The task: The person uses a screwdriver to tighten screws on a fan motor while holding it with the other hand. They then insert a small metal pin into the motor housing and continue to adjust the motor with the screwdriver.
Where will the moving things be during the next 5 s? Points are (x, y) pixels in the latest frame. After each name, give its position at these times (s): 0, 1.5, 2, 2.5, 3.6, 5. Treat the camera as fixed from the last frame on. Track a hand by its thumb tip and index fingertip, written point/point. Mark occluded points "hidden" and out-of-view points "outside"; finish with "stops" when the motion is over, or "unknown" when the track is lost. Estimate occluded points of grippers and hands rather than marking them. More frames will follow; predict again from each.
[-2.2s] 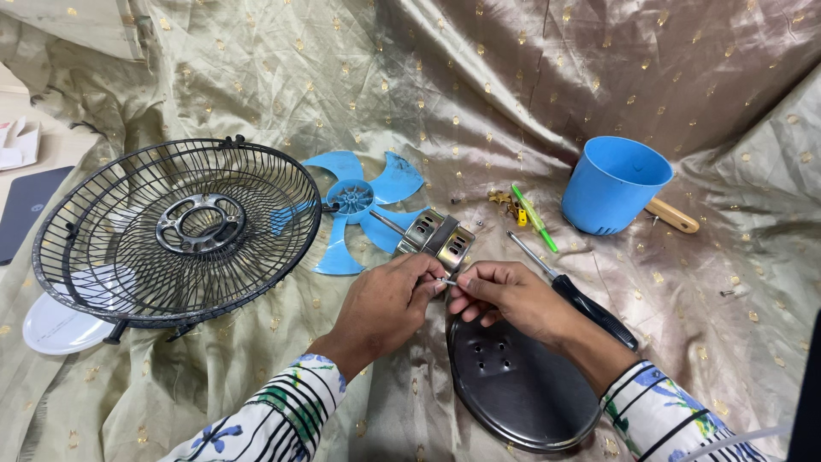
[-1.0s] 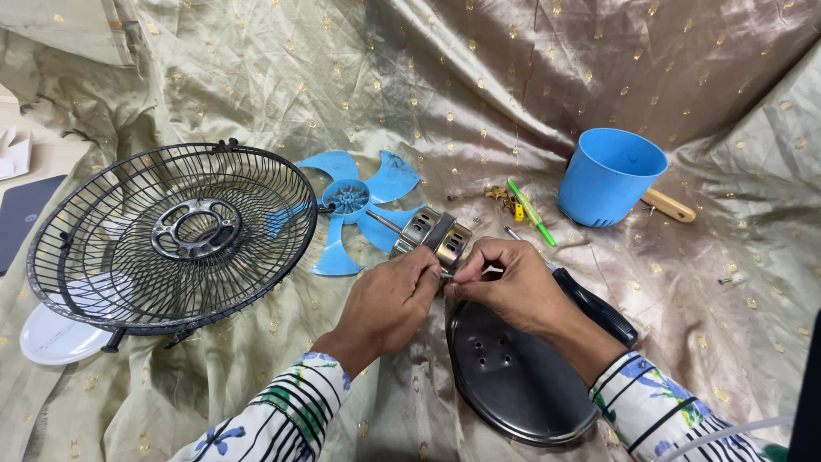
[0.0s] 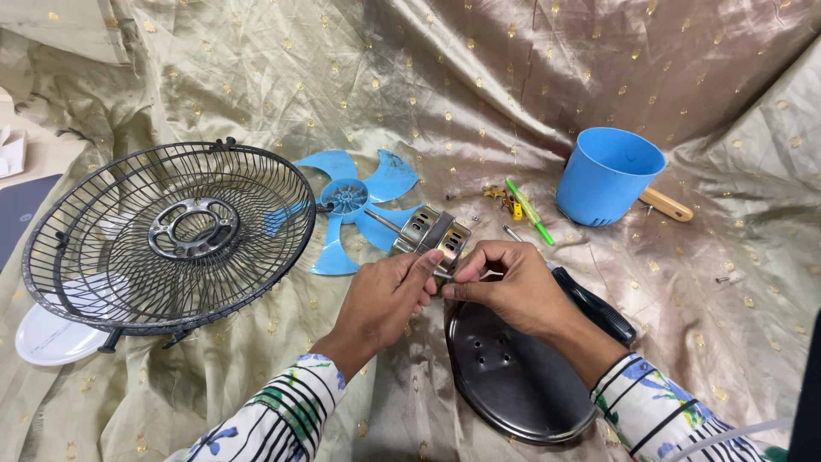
long silver bolt: (445, 278) (443, 278) (441, 278) (437, 277) (436, 276) (429, 262)
left hand: (436, 256)/(432, 284) (432, 259)/(424, 279) (417, 245)/(419, 256) (428, 262)/(424, 273) (423, 270)/(425, 274) (410, 260)/(419, 252)
right hand: (453, 291)/(463, 286) (453, 287)/(460, 284) (451, 285)/(460, 286) (449, 286)/(456, 284) (447, 285)/(452, 283) (441, 274)/(451, 267)

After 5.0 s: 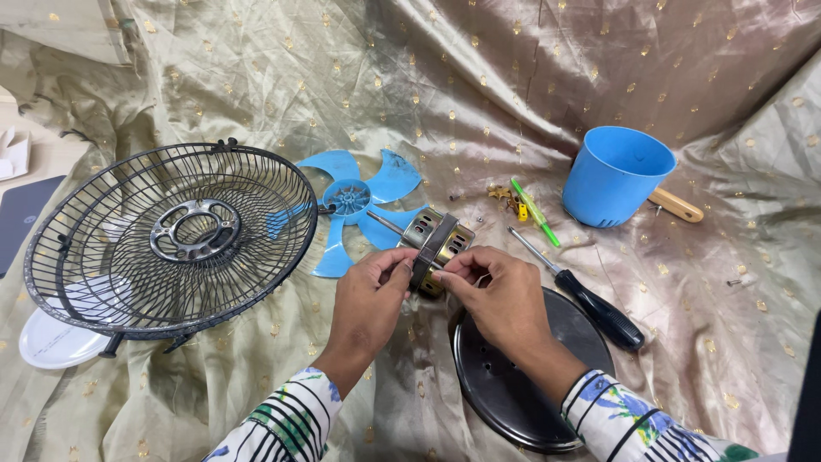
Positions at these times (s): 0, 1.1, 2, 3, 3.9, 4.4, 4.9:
left hand: (409, 264)/(418, 255) (407, 265)/(416, 256) (409, 263)/(417, 254) (413, 273)/(404, 253) (403, 257)/(399, 245) stops
right hand: (441, 278)/(450, 271) (449, 275)/(446, 262) (450, 270)/(451, 261) (443, 269)/(452, 253) (443, 269)/(457, 255) stops

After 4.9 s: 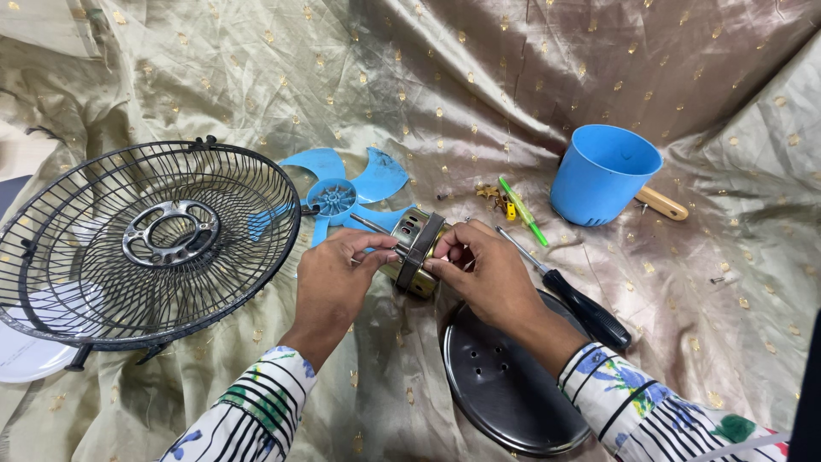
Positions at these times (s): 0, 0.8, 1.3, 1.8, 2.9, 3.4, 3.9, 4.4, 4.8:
left hand: (391, 256)/(393, 240) (396, 255)/(396, 240) (390, 253)/(398, 241) (394, 247)/(384, 230) (398, 257)/(373, 224) (398, 260)/(389, 247) (398, 264)/(398, 239) (400, 261)/(388, 242) (396, 255)/(388, 246)

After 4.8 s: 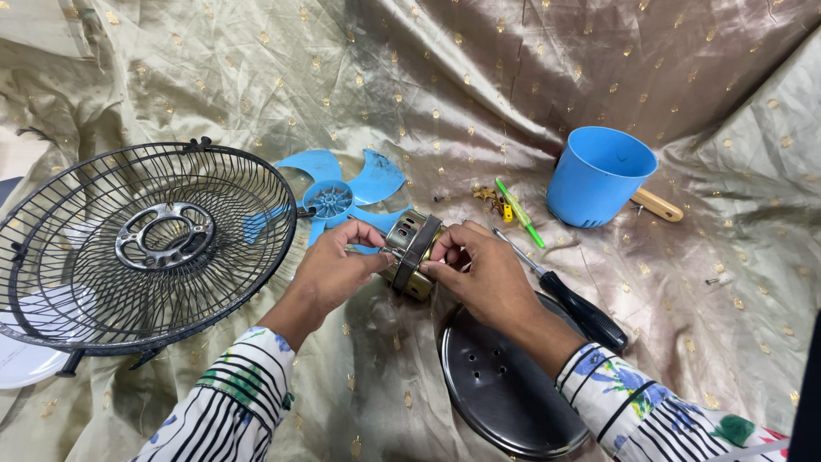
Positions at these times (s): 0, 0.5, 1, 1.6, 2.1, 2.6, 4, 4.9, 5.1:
small metal nut: (390, 252) (390, 252) (389, 277) (388, 306) (390, 302) (379, 246) (403, 251) stops
left hand: (391, 259)/(382, 250) (391, 258)/(384, 249) (389, 247)/(397, 245) (385, 297)/(372, 272) (384, 308)/(382, 303) (374, 251)/(371, 246) (398, 256)/(399, 245) (393, 257)/(374, 233) (393, 261)/(388, 243)
right hand: (427, 269)/(442, 262) (426, 269)/(443, 261) (431, 266)/(457, 231) (435, 265)/(455, 233) (434, 264)/(455, 233) (434, 264)/(453, 234) (435, 266)/(438, 213) (429, 272)/(412, 248) (430, 273)/(413, 247)

